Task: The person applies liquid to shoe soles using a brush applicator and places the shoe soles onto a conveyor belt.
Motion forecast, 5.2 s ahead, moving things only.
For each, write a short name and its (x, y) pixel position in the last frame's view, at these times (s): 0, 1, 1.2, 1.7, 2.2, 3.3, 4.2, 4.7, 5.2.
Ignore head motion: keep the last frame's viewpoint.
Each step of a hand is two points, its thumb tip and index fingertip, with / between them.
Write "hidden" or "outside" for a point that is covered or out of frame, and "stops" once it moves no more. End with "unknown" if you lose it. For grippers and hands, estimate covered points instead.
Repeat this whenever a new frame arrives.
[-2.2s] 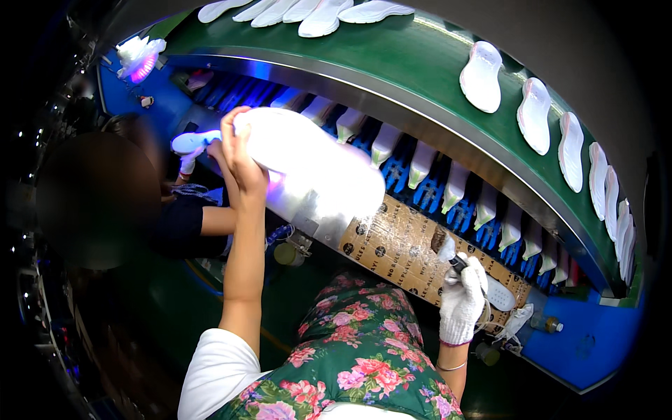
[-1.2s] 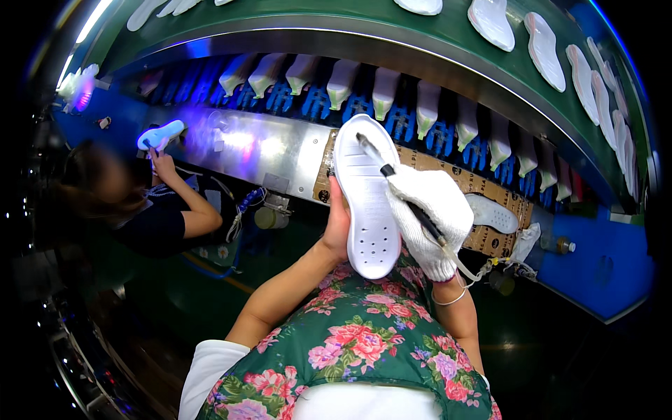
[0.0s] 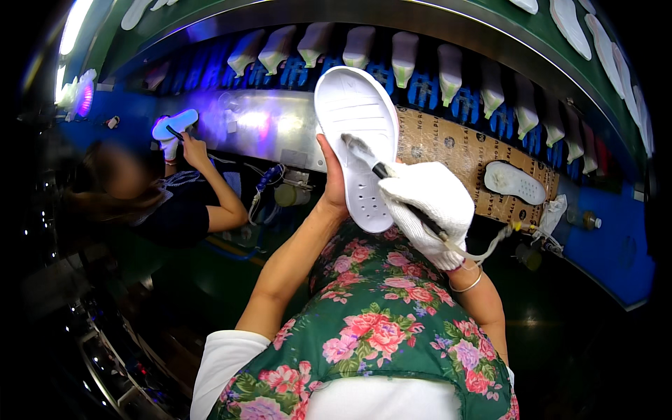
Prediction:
brush applicator with black handle and feed tube: (388, 178) (391, 189) (377, 217) (383, 212) (386, 203) (456, 153) (441, 182) (428, 175) (431, 164)
white perforated shoe sole: (360, 147) (356, 112) (369, 111) (412, 141) (412, 158) (413, 147) (404, 155) (413, 147) (413, 138)
left hand: (307, 133)/(386, 129) (307, 98)/(393, 112) (316, 86)/(400, 99) (394, 98)/(426, 136) (440, 129)/(420, 148) (399, 117)/(433, 137) (361, 150)/(424, 139) (382, 159)/(437, 161) (372, 141)/(439, 137)
right hand: (388, 207)/(381, 190) (392, 210)/(386, 197) (387, 234)/(378, 221) (396, 237)/(388, 223) (395, 225)/(389, 213) (456, 164)/(460, 147) (436, 197)/(443, 179) (425, 195)/(431, 171) (427, 189)/(433, 167)

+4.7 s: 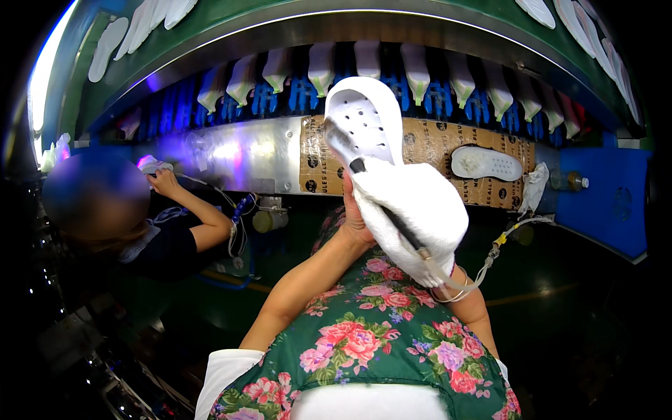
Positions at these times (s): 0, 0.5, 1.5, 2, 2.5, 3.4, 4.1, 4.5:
brush applicator with black handle and feed tube: (368, 181) (378, 167) (363, 182) (344, 230) (347, 222) (345, 195) (403, 128) (452, 163)
white perforated shoe sole: (370, 152) (365, 144) (346, 114) (356, 115) (371, 120) (345, 102) (369, 150) (287, 96)
left hand: (339, 171)/(398, 160) (325, 156)/(392, 137) (289, 125)/(365, 104) (278, 112)/(373, 106) (303, 105)/(377, 107) (285, 103)/(368, 87) (328, 138)/(378, 134) (226, 135)/(325, 71)
right hand: (372, 201)/(365, 177) (381, 193)/(379, 170) (372, 203)/(365, 191) (358, 240)/(351, 233) (361, 243)/(353, 232) (355, 210)/(347, 196) (404, 148)/(402, 135) (456, 171)/(458, 154)

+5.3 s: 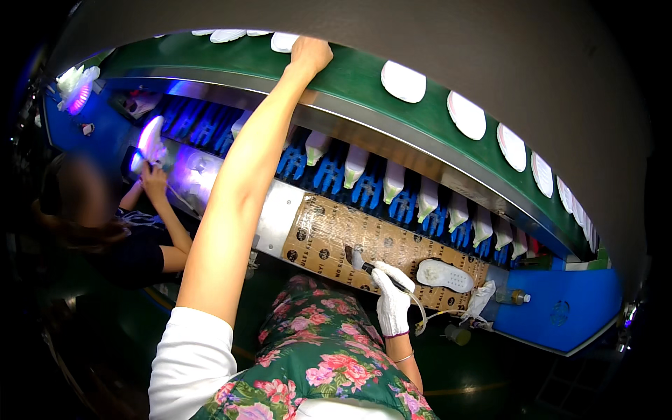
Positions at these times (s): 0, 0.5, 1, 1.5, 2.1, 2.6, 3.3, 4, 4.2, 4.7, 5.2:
brush applicator with black handle and feed tube: (371, 269) (388, 263) (382, 271) (370, 274) (363, 273) (378, 255) (345, 269) (335, 278) (324, 297) (334, 287) (332, 290)
white perforated shoe sole: (303, 65) (280, 78) (302, 269) (344, 279) (360, 275) (343, 264) (323, 233) (323, 215) (321, 217) (356, 233) (362, 255)
left hand: (323, 45)/(328, 33) (236, 92)/(226, 79) (273, 209)/(290, 210) (309, 248)/(365, 272) (331, 245)/(375, 245) (308, 235)/(362, 239) (274, 212)/(347, 225) (273, 198)/(342, 209) (274, 194)/(343, 206) (331, 198)/(369, 224) (376, 230)/(365, 242)
right hand: (376, 273)/(378, 263) (393, 266)/(395, 257) (388, 282)/(388, 266) (371, 284)/(374, 273) (369, 280)/(370, 274) (371, 267)/(374, 262) (342, 288)/(339, 278) (333, 298)/(329, 290) (331, 314)/(327, 304) (339, 309)/(333, 300) (339, 311)/(332, 304)

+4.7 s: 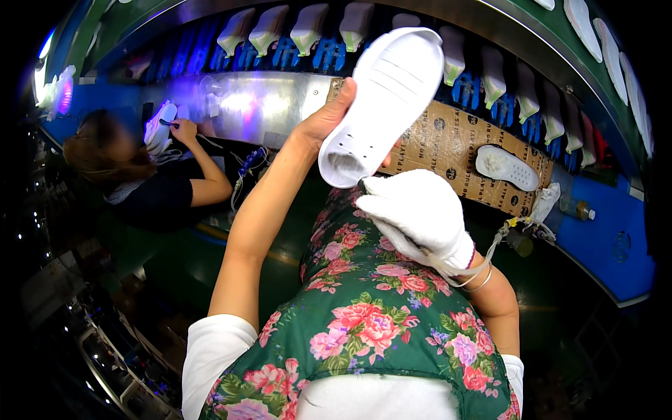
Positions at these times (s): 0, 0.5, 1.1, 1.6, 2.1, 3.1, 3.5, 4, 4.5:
brush applicator with black handle and feed tube: (364, 186) (364, 191) (378, 187) (386, 186) (446, 150) (423, 154) (403, 132) (403, 132) (376, 153)
white perforated shoe sole: (382, 107) (399, 138) (394, 141) (394, 127) (388, 133) (386, 129) (401, 137) (386, 129) (370, 112)
left hand: (344, 70)/(407, 101) (416, 106)/(408, 127) (426, 117)/(407, 129) (419, 100)/(407, 116) (354, 90)/(412, 115) (336, 129)/(402, 110) (361, 134)/(413, 124) (348, 126)/(405, 116) (335, 120)/(398, 106)
right hand: (375, 216)/(363, 204) (377, 218)/(362, 210) (383, 210)/(375, 198) (391, 202)/(388, 189) (448, 155)/(451, 140) (423, 169)/(430, 156) (406, 159)/(404, 131) (405, 148)/(409, 129) (380, 172)/(377, 156)

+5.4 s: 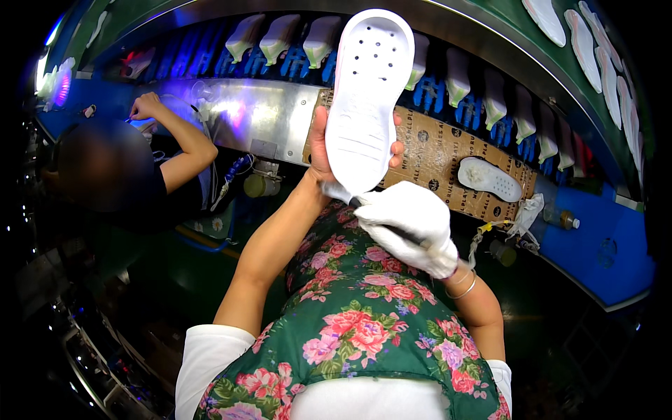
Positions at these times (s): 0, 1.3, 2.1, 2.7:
brush applicator with black handle and feed tube: (361, 205) (374, 200) (443, 172) (403, 172)
white perforated shoe sole: (366, 102) (380, 99) outside hidden
left hand: (306, 104)/(386, 94) (322, 83)/(390, 88) outside outside
right hand: (370, 221)/(362, 211) (381, 207)/(378, 189) (447, 180)/(451, 165) (406, 177)/(409, 166)

